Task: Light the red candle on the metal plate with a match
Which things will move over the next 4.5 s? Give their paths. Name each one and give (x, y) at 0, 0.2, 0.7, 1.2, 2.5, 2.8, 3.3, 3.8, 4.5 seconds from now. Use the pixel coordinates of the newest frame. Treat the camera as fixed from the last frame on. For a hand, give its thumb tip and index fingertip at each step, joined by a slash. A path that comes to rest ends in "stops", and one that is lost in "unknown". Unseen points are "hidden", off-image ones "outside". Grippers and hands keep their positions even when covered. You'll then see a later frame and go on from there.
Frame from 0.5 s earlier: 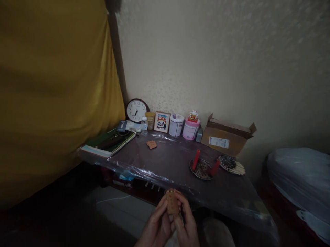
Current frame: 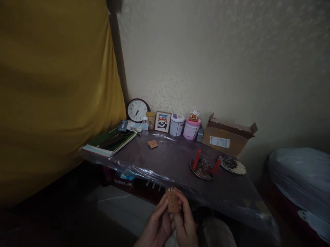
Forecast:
small brown matchbox: (173, 202) (171, 203) (172, 214) (171, 216) (171, 220) (171, 220) (171, 220) (172, 221) (174, 216)
left hand: (168, 200)/(174, 190) (166, 200)/(172, 190) (167, 208)/(176, 205) (166, 209)/(174, 210) (167, 212)/(174, 211) (167, 212)/(175, 210) (167, 213)/(176, 203) (168, 213)/(176, 202) (169, 209)/(177, 198)

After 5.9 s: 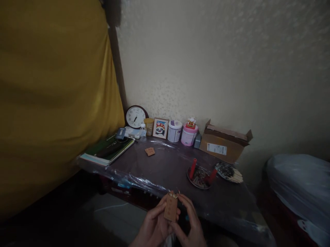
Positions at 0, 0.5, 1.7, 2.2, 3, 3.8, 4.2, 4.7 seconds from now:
small brown matchbox: (171, 208) (175, 206) (171, 205) (172, 206) (173, 205) (176, 202) stops
wooden matchstick: (179, 192) hidden (194, 197) (193, 200) (184, 203) (184, 204) (184, 202) (183, 199)
left hand: (166, 204)/(172, 195) (167, 205)/(170, 194) (169, 211)/(169, 200) (169, 213)/(171, 202) (173, 212)/(173, 202) (173, 209)/(173, 201) (171, 206)/(173, 200) (171, 203)/(173, 198)
right hand: (173, 219)/(179, 197) (178, 215)/(181, 199) (203, 205)/(199, 198) (200, 202)/(198, 200) (188, 208)/(184, 205) (187, 209)/(184, 205) (187, 209)/(183, 204) (188, 207)/(185, 202)

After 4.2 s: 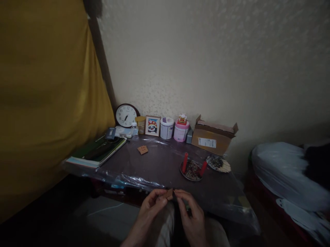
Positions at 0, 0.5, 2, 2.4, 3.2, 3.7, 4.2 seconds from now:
small brown matchbox: (168, 195) (168, 193) (167, 187) (165, 187) (165, 187) (162, 188) (156, 190)
wooden matchstick: (176, 194) (175, 192) (175, 184) (183, 179) (178, 194) (185, 175) (192, 172)
left hand: (164, 199)/(165, 194) (164, 197)/(165, 191) (163, 190)/(163, 187) (162, 189)/(163, 186) (161, 190)/(162, 186) (158, 191)/(160, 188) (151, 191)/(154, 189)
right hand: (179, 200)/(175, 196) (180, 198)/(177, 194) (181, 193)/(177, 191) (185, 183)/(182, 181) (178, 195)/(173, 191) (192, 178)/(191, 178) (198, 173)/(196, 175)

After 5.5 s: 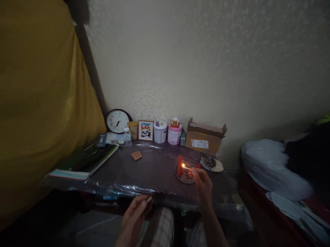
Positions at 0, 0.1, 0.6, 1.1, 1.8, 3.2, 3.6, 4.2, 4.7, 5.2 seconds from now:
wooden matchstick: (187, 168) (187, 168) (188, 161) (188, 157) (187, 156) (186, 157) stops
right hand: (193, 170)/(192, 172) (193, 170)/(192, 172) (193, 163)/(193, 165) (192, 159)/(192, 161) (191, 158)/(191, 160) (189, 160)/(190, 159) (189, 158)/(190, 159) (189, 156)/(188, 158) stops

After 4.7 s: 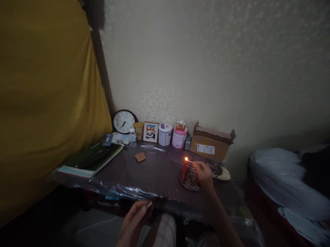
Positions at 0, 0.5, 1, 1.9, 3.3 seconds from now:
small brown matchbox: (149, 205) (148, 205) (148, 205) (147, 206) (156, 208)
wooden matchstick: (190, 161) (190, 162) (190, 163) (191, 161) (209, 186)
left hand: (145, 205)/(147, 204) (144, 205)/(146, 204) (144, 205)/(146, 203) (144, 206)/(146, 205) (154, 208)/(156, 207)
right hand: (194, 163)/(193, 165) (193, 163)/(192, 164) (193, 163)/(192, 165) (195, 162)/(194, 164) (215, 187)/(217, 189)

